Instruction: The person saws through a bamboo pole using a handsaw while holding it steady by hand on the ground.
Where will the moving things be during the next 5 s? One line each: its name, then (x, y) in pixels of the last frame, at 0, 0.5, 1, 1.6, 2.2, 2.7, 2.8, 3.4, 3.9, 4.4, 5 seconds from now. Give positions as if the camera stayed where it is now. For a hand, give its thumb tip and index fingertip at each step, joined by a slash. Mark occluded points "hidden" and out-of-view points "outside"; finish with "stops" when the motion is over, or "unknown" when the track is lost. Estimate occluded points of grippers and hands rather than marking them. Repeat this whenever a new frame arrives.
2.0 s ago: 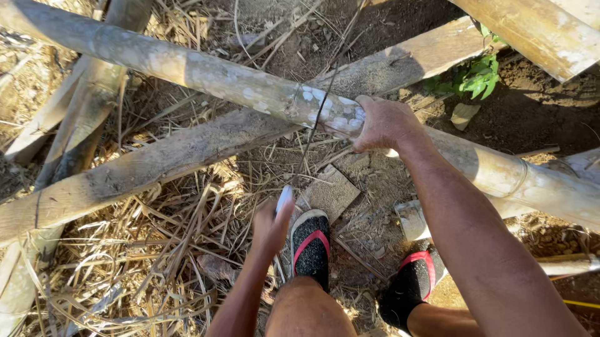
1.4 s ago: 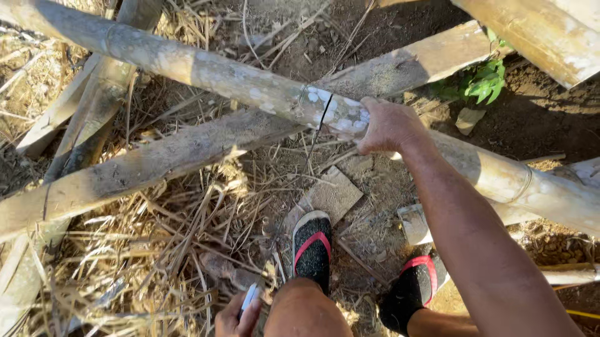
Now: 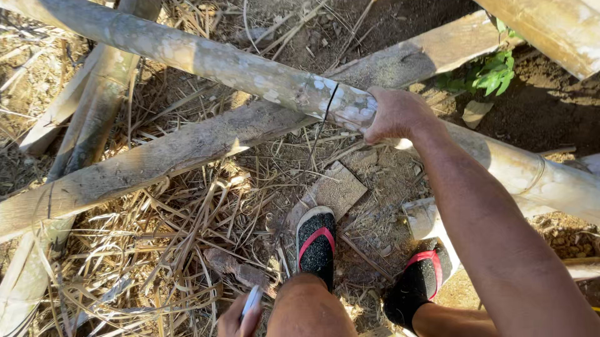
handsaw with white handle: (276, 243) (325, 126) (329, 120) (285, 236) (320, 141) (313, 153) (318, 147) (314, 158) (280, 239) (330, 122) (321, 141)
left hand: (258, 291)/(259, 289) (320, 156)/(317, 174) (328, 154)/(324, 174) (264, 293)/(264, 284) (310, 176)/(305, 192) (302, 196)/(297, 200) (310, 175)/(307, 181) (302, 197)/(295, 216) (261, 286)/(260, 284) (316, 161)/(312, 176) (311, 174)/(309, 185)

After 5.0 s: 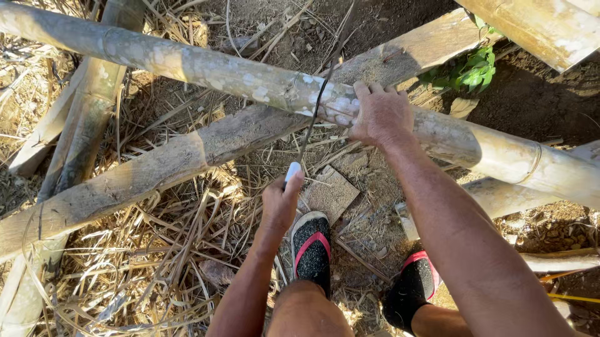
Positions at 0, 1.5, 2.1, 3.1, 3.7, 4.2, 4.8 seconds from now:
handsaw with white handle: (306, 145) (311, 122) (293, 178) (314, 109) (302, 150) (278, 217) (293, 176)
white-spotted bamboo pole: (361, 109) (357, 102) (360, 100) (360, 102) (359, 100) (358, 99) (362, 95)
left hand: (297, 178)/(297, 190) (301, 159)/(301, 176) (277, 231)/(274, 234) (304, 142)/(306, 165) (293, 189)/(291, 204) (262, 260)/(266, 270) (276, 233)/(276, 244)
right hand: (351, 137)/(358, 91) (357, 127)/(360, 85) (357, 128)/(362, 84) (355, 129)/(362, 84) (354, 128)/(361, 85) (355, 129)/(361, 87) (357, 124)/(362, 81)

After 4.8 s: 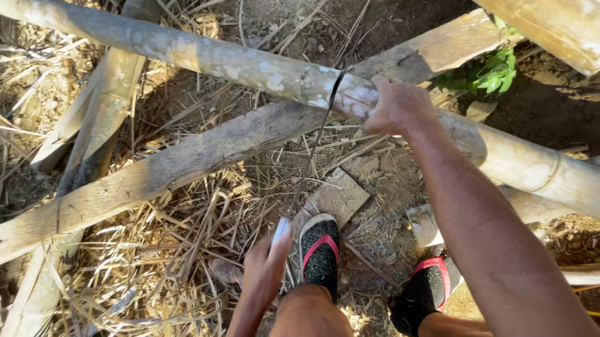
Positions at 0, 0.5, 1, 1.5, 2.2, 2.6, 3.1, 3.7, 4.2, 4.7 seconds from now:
handsaw with white handle: (302, 183) (322, 125) (290, 217) (298, 199) (318, 136) (313, 142) (302, 156) (293, 158) (265, 139) (277, 116)
white-spotted bamboo pole: (373, 102) (370, 102) (372, 100) (375, 104) (375, 107) (416, 140) (417, 156) (438, 167) (428, 186) (491, 139)
left hand: (283, 240)/(283, 250) (315, 158)/(310, 176) (276, 265)/(273, 258) (279, 252)/(278, 260) (313, 168)/(310, 185) (305, 176)/(306, 192) (299, 188)/(298, 194) (287, 192)/(293, 193) (251, 189)/(266, 201) (272, 156)/(287, 175)
right hand: (367, 131)/(374, 88) (366, 134)/(373, 93) (369, 131)/(373, 93) (369, 134)/(376, 96) (365, 141)/(374, 96) (491, 232)/(516, 158) (529, 262)/(541, 199) (571, 285)/(584, 219) (589, 275)/outside outside

